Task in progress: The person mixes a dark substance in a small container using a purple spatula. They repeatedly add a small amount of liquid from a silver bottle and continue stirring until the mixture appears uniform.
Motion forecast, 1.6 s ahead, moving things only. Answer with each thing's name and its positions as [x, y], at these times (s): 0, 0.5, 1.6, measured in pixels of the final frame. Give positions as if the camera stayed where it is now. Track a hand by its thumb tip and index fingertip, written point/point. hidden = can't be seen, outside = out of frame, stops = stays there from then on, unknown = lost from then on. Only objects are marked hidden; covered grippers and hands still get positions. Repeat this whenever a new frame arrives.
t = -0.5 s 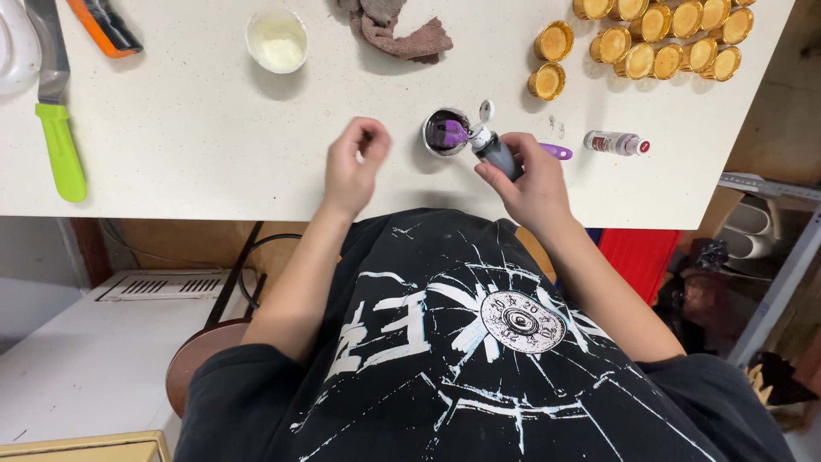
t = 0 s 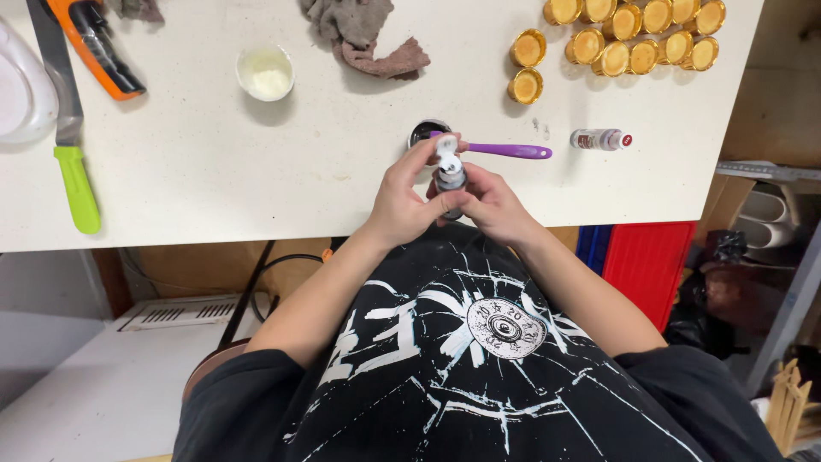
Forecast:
small dark bottle with white flip cap: [450, 186] [430, 179] [362, 114]
left hand: [469, 197]/[460, 144] [434, 173]/[425, 132] [455, 167]/[421, 96]
right hand: [452, 194]/[437, 185] [434, 171]/[414, 176] [477, 143]/[474, 135]

